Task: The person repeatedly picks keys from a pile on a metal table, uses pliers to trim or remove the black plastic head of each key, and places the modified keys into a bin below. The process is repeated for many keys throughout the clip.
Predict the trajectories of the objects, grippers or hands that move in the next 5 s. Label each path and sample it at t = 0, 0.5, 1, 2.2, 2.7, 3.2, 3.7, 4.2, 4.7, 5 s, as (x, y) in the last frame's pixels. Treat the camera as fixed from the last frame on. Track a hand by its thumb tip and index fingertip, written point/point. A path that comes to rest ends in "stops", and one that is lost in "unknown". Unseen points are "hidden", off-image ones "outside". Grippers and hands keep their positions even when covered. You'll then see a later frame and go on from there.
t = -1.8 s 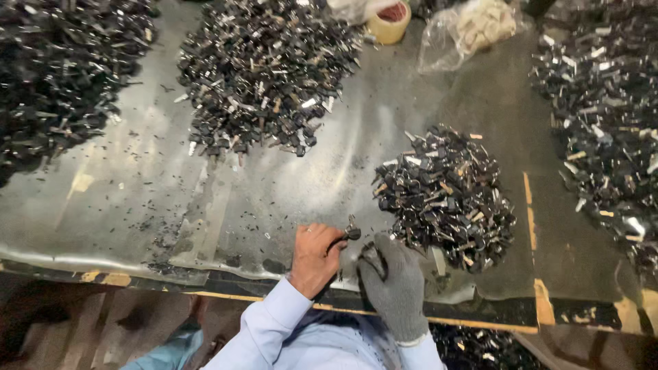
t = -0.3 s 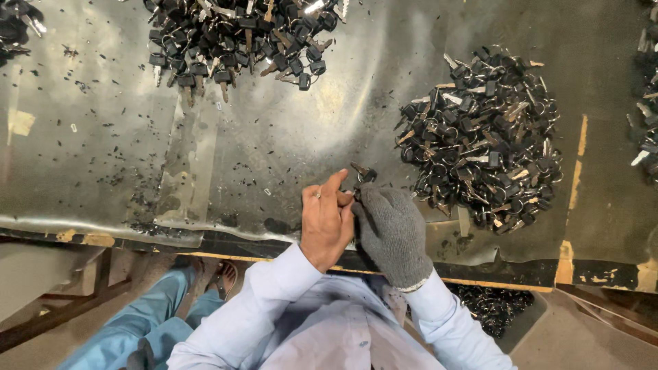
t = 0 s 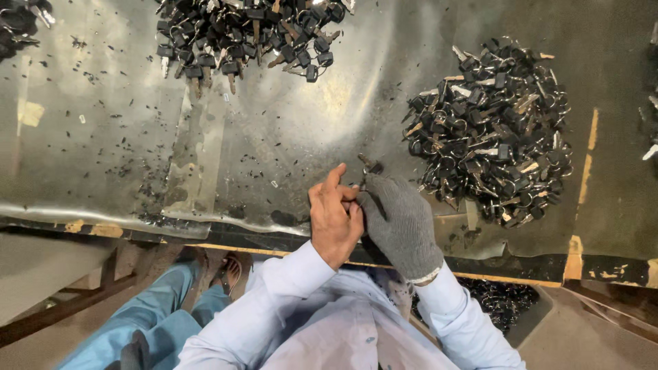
small metal trimming tool: (364, 191) (357, 206) hidden (425, 194) (379, 208) (384, 208) (372, 197) (373, 199) (372, 198) (379, 212)
black-headed keys on a ring: (367, 173) (346, 168) (346, 185) hidden hidden hidden hidden hidden hidden hidden
black-headed keys on a ring: hidden hidden hidden (388, 170) (362, 183) (366, 178) (374, 167) (375, 168) (376, 168) (376, 181)
left hand: (349, 204)/(341, 165) (333, 190)/(333, 167) (336, 202)/(338, 175) (380, 189)/(387, 183) (356, 200)/(361, 193) (356, 194)/(359, 181) (360, 186)/(367, 178) (361, 190)/(366, 163) (357, 202)/(355, 173) (356, 197)/(364, 177)
right hand: (365, 197)/(369, 182) (358, 217)/(367, 199) (354, 208)/(352, 191) (410, 200)/(434, 176) (374, 210)/(381, 187) (375, 208)/(382, 187) (367, 197)/(372, 185) (373, 202)/(381, 183) (371, 194)/(374, 184) (374, 213)/(382, 196)

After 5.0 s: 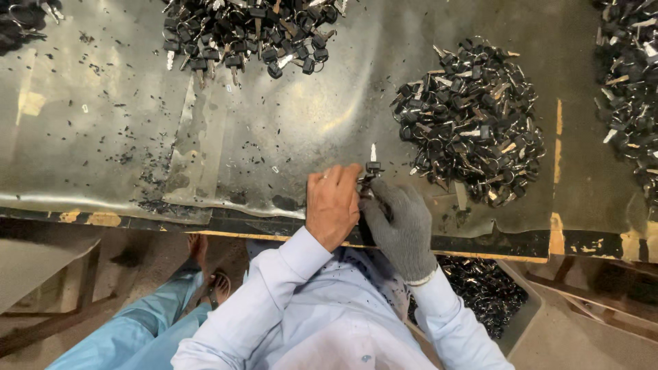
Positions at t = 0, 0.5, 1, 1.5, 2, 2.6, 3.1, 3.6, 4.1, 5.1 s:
small metal trimming tool: (374, 199) (356, 205) (395, 215) (405, 210) (379, 194) (376, 199) (396, 201) (411, 204) (399, 220) (372, 192)
black-headed keys on a ring: (370, 172) (356, 182) (356, 191) (361, 236) (364, 170) (360, 165) (338, 99) hidden hidden hidden
black-headed keys on a ring: hidden hidden hidden hidden hidden hidden hidden hidden (357, 208) (371, 173)
left hand: (352, 189)/(358, 168) (338, 201)/(343, 173) (339, 204)/(341, 165) (367, 238)/(368, 225) (348, 185)/(350, 178) (350, 184)/(350, 175) (332, 118)/(352, 103) (392, 129)/(407, 105) (350, 216)/(358, 201) (354, 190)/(358, 186)
right hand: (370, 200)/(377, 184) (357, 211)/(360, 191) (406, 191)/(392, 178) (380, 214)/(400, 179) (371, 196)/(386, 175) (370, 202)/(379, 178) (386, 200)/(401, 174) (394, 207)/(423, 175) (386, 234)/(395, 197) (369, 195)/(373, 178)

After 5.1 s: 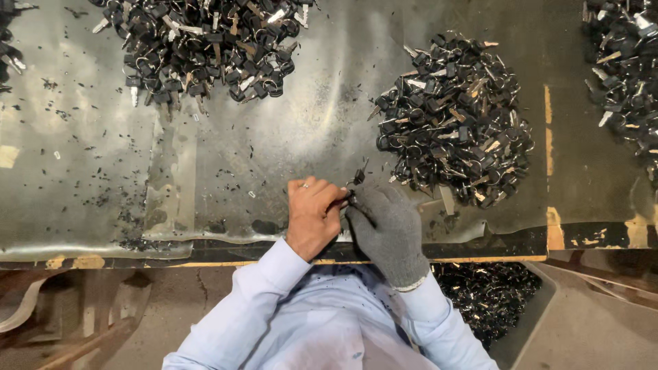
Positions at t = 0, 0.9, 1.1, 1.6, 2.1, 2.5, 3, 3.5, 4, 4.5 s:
small metal trimming tool: (356, 205) (381, 215) (383, 233) (382, 197) (360, 203) (364, 201) (351, 203) (358, 214) (349, 203) (414, 211)
black-headed keys on a ring: (356, 182) (344, 186) (353, 231) (354, 169) (351, 178) (354, 174) (356, 174) (335, 172) (344, 184) hidden
left hand: (340, 201)/(344, 197) (329, 207)/(344, 193) (368, 243)/(357, 224) (353, 189)/(351, 174) (338, 197)/(340, 193) (335, 194)/(338, 176) (338, 201)/(343, 194) (327, 190)/(321, 161) (335, 214)/(333, 181) (390, 140)/(382, 123)
right hand: (353, 207)/(355, 189) (360, 220)/(385, 182) (360, 240)/(382, 204) (380, 199)/(393, 168) (354, 204)/(359, 183) (354, 202)/(359, 182) (345, 204)/(346, 188) (353, 219)/(360, 195) (349, 211)/(344, 198) (403, 228)/(421, 182)

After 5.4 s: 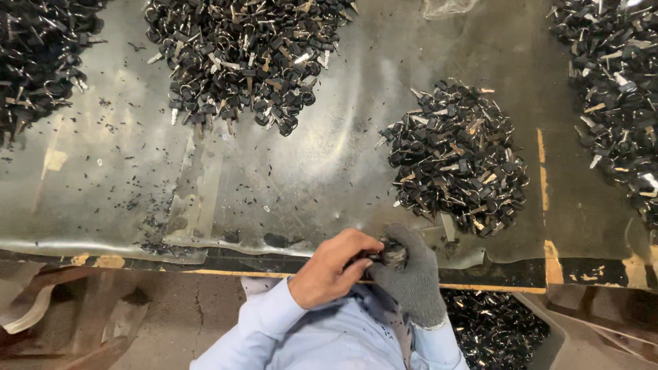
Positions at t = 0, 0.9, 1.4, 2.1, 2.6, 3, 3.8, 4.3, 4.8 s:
small metal trimming tool: (391, 254) (399, 237) (424, 229) (378, 238) (360, 230) (372, 226) (396, 232) (402, 221) (370, 225)
black-headed keys on a ring: hidden (363, 168) (376, 222) (367, 213) (363, 212) (365, 205) (352, 216) (360, 230) (356, 199)
left hand: (366, 268)/(376, 255) (347, 164)/(361, 139) (379, 245)/(397, 228) (349, 227)/(352, 218) (345, 228)/(351, 225) (347, 215)/(351, 208) (347, 217)/(356, 207) (355, 231)/(361, 221) (344, 218)/(344, 213)
right hand: (376, 262)/(390, 232) (381, 237)/(402, 212) (411, 229)/(429, 207) (369, 238)/(381, 223) (358, 231)/(360, 216) (365, 226)/(370, 210) (379, 238)/(402, 202) (387, 225)/(404, 197) (362, 227)/(376, 205)

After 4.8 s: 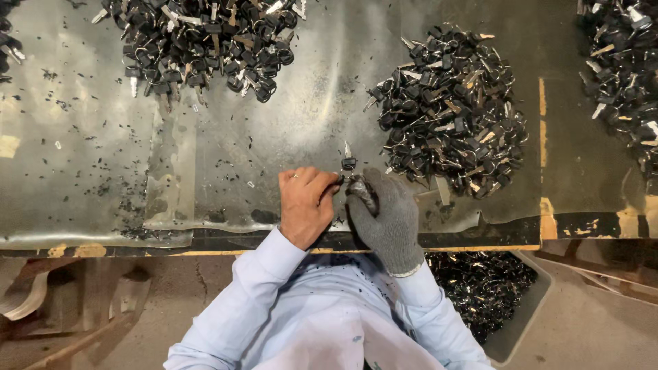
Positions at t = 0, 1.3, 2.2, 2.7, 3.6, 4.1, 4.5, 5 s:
small metal trimming tool: (362, 193) (364, 204) (433, 208) (396, 224) (386, 226) (378, 206) (360, 198) (371, 191)
black-headed keys on a ring: (347, 166) (360, 171) hidden hidden hidden hidden hidden hidden
black-headed keys on a ring: hidden hidden hidden (372, 223) (370, 224) (358, 172) (357, 175) (356, 167)
left hand: (334, 187)/(335, 182) (339, 189)/(339, 156) (361, 138)/(388, 111) (394, 232)/(371, 215) (362, 239)/(372, 225) (349, 192)/(350, 185) (344, 197)/(351, 190) (344, 187)/(350, 180)
right hand: (354, 196)/(367, 172) (360, 208)/(368, 188) (414, 219)/(444, 174) (371, 227)/(390, 198) (366, 237)/(382, 188) (369, 207)/(381, 184) (359, 201)/(358, 184) (364, 193)/(369, 174)

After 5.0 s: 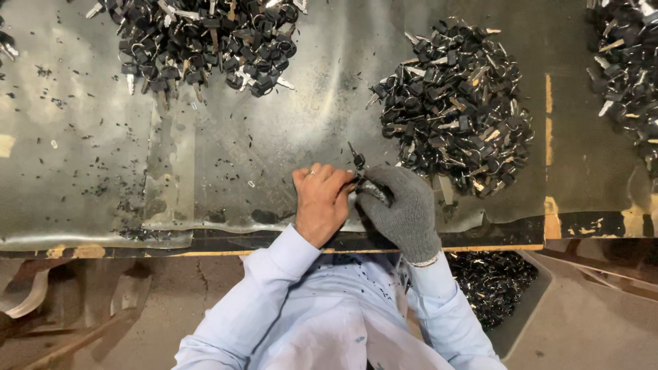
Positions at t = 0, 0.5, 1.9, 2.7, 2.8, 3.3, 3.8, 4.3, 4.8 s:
small metal trimming tool: (373, 190) (352, 195) (348, 195) (357, 191) (356, 188) (360, 210) (363, 198) (356, 200) (364, 200)
left hand: (346, 185)/(352, 178) (344, 188)/(351, 182) (336, 193)/(337, 166) (337, 205)/(338, 174) (338, 204)/(339, 171) (337, 195)/(327, 166) (343, 207)/(342, 177) (339, 203)/(338, 177) (338, 199)/(342, 169)
right hand: (366, 192)/(372, 173) (352, 189)/(358, 183) (349, 202)/(354, 182) (349, 191)/(349, 177) (347, 189)/(351, 177) (358, 214)/(362, 197) (356, 197)/(358, 183) (353, 200)/(358, 186) (358, 199)/(360, 182)

